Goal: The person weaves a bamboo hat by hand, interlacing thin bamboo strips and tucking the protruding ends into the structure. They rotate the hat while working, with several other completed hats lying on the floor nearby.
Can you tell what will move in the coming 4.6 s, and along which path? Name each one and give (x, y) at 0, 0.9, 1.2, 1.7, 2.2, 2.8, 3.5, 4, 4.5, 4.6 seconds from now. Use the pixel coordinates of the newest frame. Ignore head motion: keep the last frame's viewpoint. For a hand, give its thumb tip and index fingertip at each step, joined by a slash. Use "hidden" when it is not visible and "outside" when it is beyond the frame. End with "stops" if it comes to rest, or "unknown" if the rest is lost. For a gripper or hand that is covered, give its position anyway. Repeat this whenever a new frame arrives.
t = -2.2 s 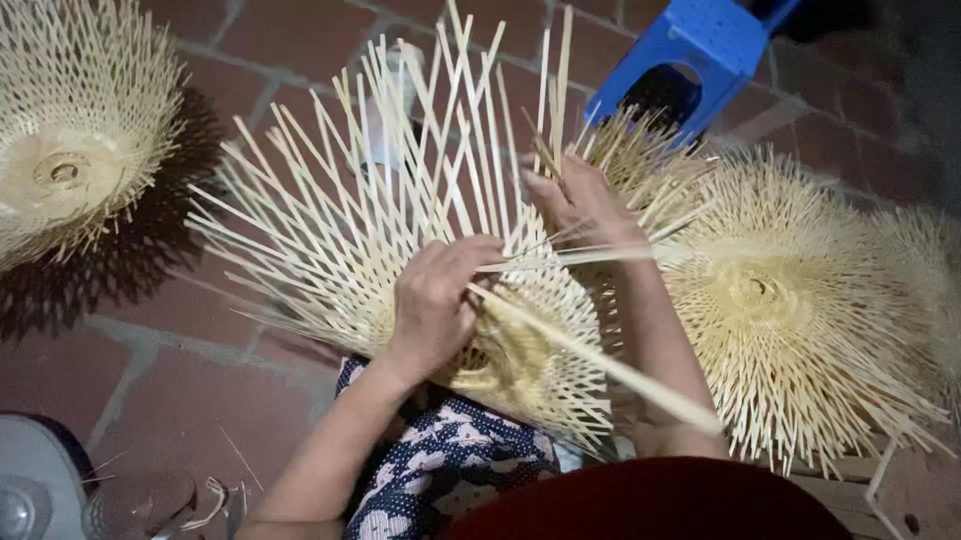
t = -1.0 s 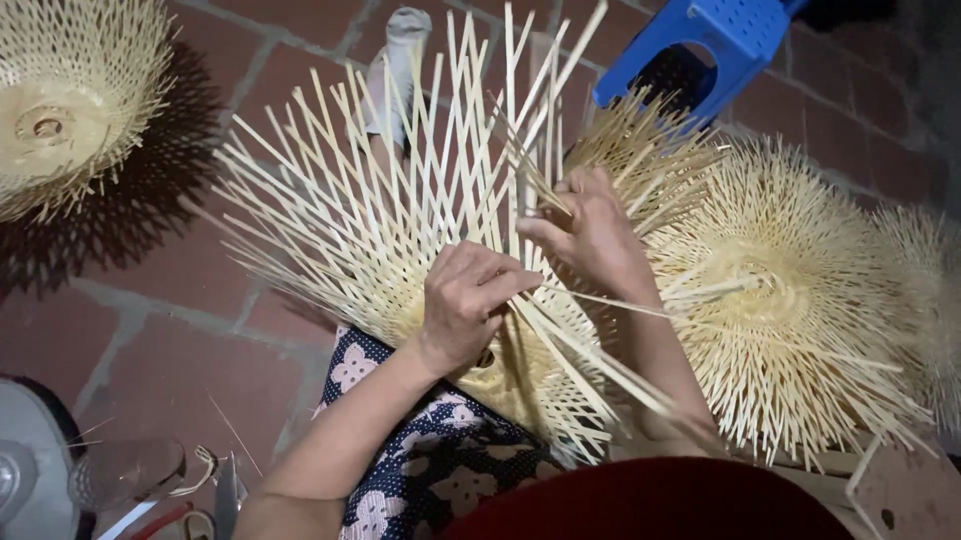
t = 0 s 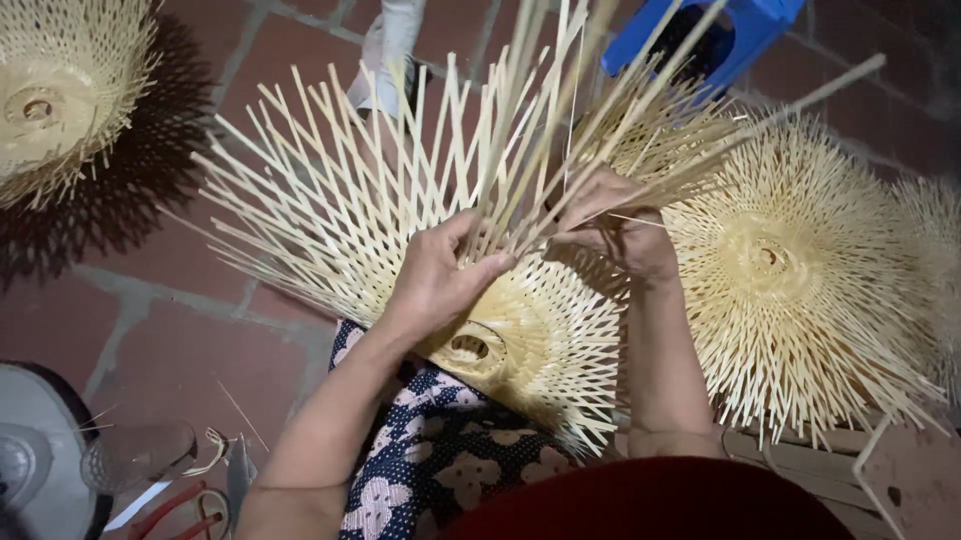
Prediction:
partly woven bamboo hat with long loose strips: (480, 274) (483, 276) (483, 278) (479, 280) (481, 263) (492, 237) (483, 265) (488, 271) stops
left hand: (510, 261)/(507, 232) (513, 264)/(513, 255) (515, 273)/(513, 254) (500, 248)/(499, 246) (476, 224)/(457, 168) (377, 175)/(379, 133) (519, 274)/(501, 244) (519, 273)/(508, 259) (518, 275)/(512, 263) (512, 274)/(504, 265)
right hand: (566, 235)/(566, 229) (568, 173)/(592, 137) (558, 196)/(560, 167) (545, 207)/(562, 205) (555, 207)/(552, 181) (631, 210)/(629, 167) (563, 212)/(564, 168) (566, 222)/(562, 205) (523, 232)/(519, 210) (528, 230)/(537, 226)

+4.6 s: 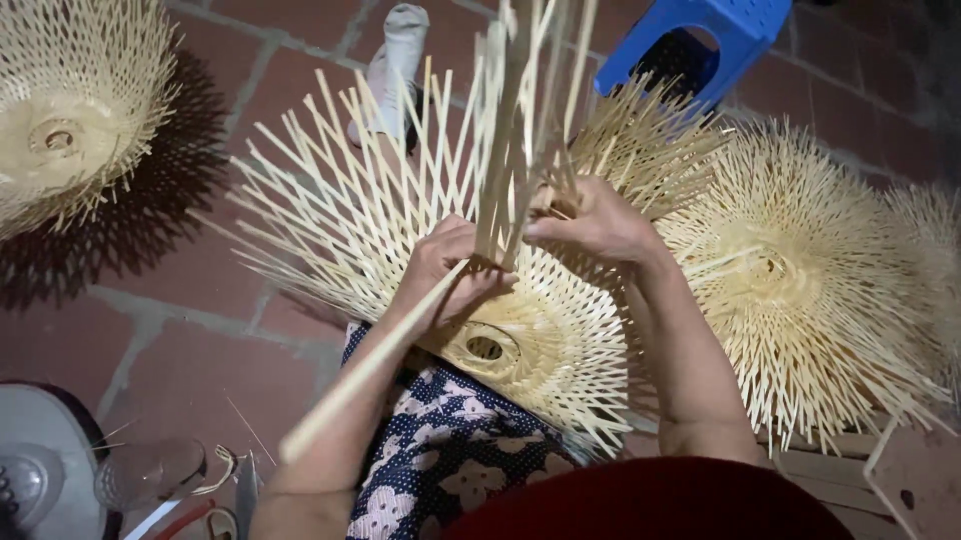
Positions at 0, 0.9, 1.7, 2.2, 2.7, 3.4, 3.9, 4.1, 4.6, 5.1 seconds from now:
left hand: (513, 277)/(505, 268) (514, 261)/(511, 257) (524, 268)/(525, 258) (521, 262)/(526, 263) (518, 254)/(514, 251) (514, 248)/(513, 210) (519, 260)/(512, 253) (529, 257)/(533, 253) (531, 255)/(536, 254) (517, 249)/(536, 257)
right hand: (528, 233)/(537, 230) (565, 180)/(565, 194) (542, 207)/(548, 188) (514, 225)/(524, 186) (573, 250)/(576, 166) (541, 205)/(563, 164) (566, 207)/(580, 196) (545, 208)/(546, 196) (537, 205)/(570, 176) (542, 217)/(547, 161)

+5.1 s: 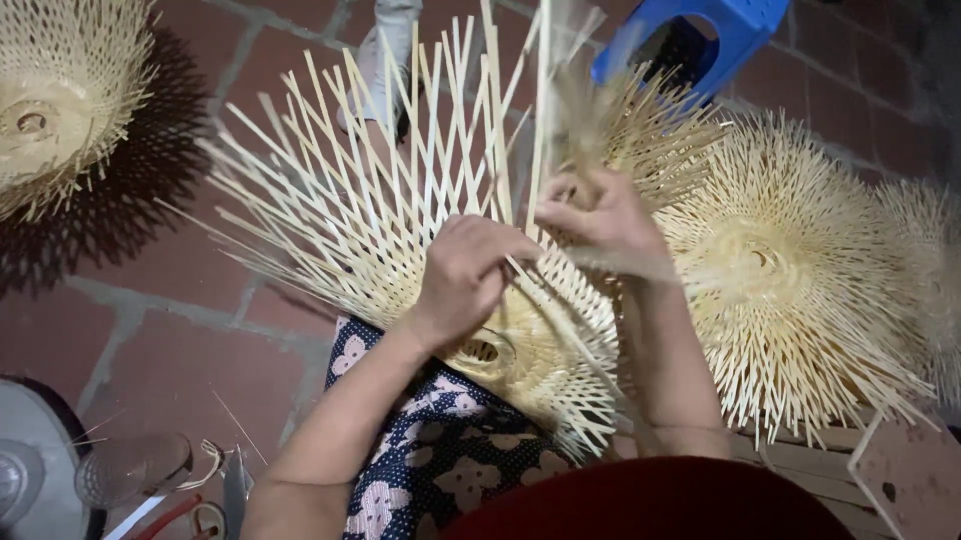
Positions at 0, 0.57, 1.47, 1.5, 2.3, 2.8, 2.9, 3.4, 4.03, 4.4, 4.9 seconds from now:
partly woven bamboo hat with long loose strips: (486, 276) (486, 275) (485, 268) (485, 268) (486, 273) (488, 271) (490, 268) (523, 175) (485, 230) (470, 249) (467, 251)
left hand: (517, 242)/(536, 250) (520, 249)/(513, 247) (502, 239)/(504, 233) (504, 242)/(506, 233) (514, 242)/(506, 235) (507, 243)/(508, 211) (479, 205)/(475, 160) (527, 161)/(530, 150) (508, 267)/(506, 201) (462, 232)/(434, 178) (490, 262)/(463, 236)
right hand: (542, 209)/(547, 151) (544, 197)/(564, 187) (518, 180)/(510, 175) (520, 176)/(499, 172) (548, 208)/(543, 202) (539, 195)/(583, 130) (554, 203)/(564, 151) (650, 160)/(629, 141) (618, 221)/(602, 214) (533, 195)/(529, 164) (507, 181)/(513, 177)

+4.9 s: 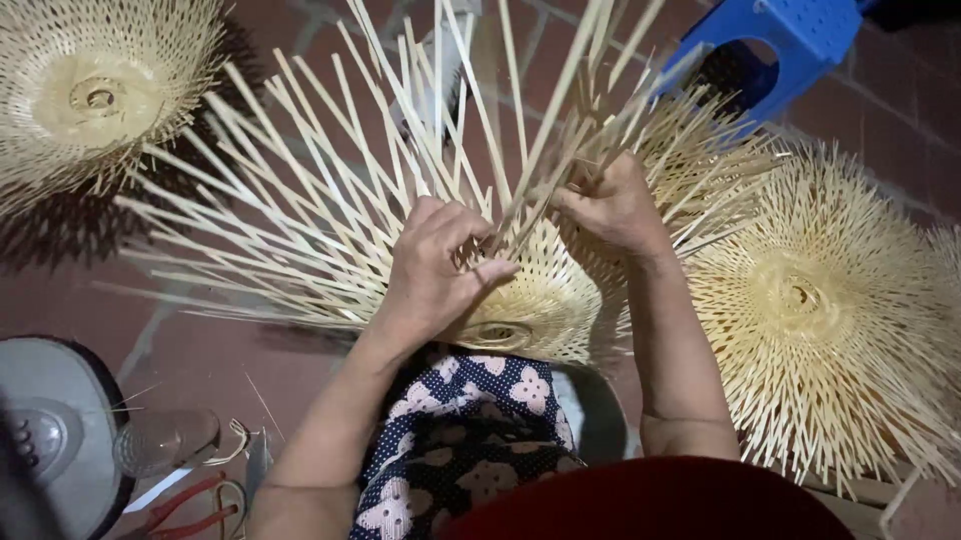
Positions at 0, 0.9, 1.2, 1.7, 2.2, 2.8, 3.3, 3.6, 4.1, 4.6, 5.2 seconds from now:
left hand: (517, 271)/(493, 244) (507, 254)/(501, 249) (519, 272)/(511, 256) (506, 252)/(490, 244) (503, 242)/(513, 247) (524, 265)/(520, 253) (520, 275)/(519, 255) (512, 242)/(509, 245) (509, 238)/(512, 232) (502, 262)/(506, 249) (510, 227)/(504, 224)
right hand: (540, 192)/(547, 189) (520, 227)/(511, 206) (497, 231)/(509, 211) (535, 203)/(534, 184) (525, 193)/(542, 143) (522, 213)/(553, 188) (503, 234)/(510, 213) (555, 245)/(543, 232) (531, 180)/(549, 134) (525, 216)/(514, 155) (534, 202)/(537, 185)

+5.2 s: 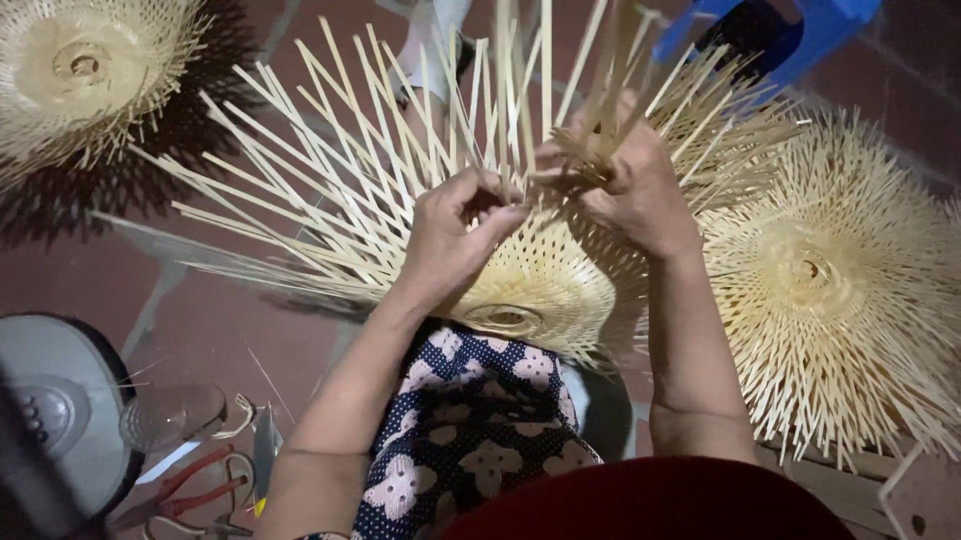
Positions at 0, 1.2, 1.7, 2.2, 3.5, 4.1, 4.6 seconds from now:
left hand: (519, 208)/(513, 206) (521, 216)/(512, 206) (486, 184)/(468, 119) (508, 195)/(507, 134) (492, 201)/(491, 166) (512, 218)/(503, 184) (511, 225)/(510, 217)
right hand: (545, 182)/(547, 165) (532, 191)/(537, 181) (536, 199)/(548, 188) (550, 210)/(557, 193) (543, 204)/(554, 197) (534, 197)/(540, 188) (530, 224)/(544, 180)

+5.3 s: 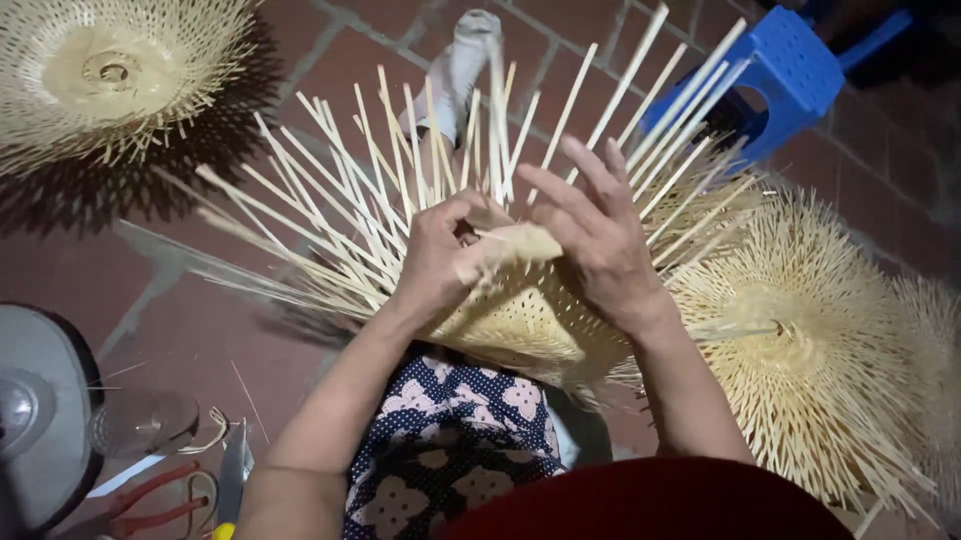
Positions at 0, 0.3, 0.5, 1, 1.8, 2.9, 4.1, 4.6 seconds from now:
left hand: (522, 247)/(511, 232) (519, 242)/(518, 239) (504, 216)/(509, 210) (478, 220)/(466, 165) (537, 235)/(546, 241) (532, 239)/(539, 245) (503, 233)/(506, 171) (515, 220)/(507, 206)
right hand: (522, 224)/(531, 213) (516, 214)/(529, 188) (520, 210)/(532, 197) (548, 212)/(525, 187) (598, 219)/(577, 176) (545, 216)/(544, 172) (540, 237)/(533, 226) (529, 233)/(538, 223)

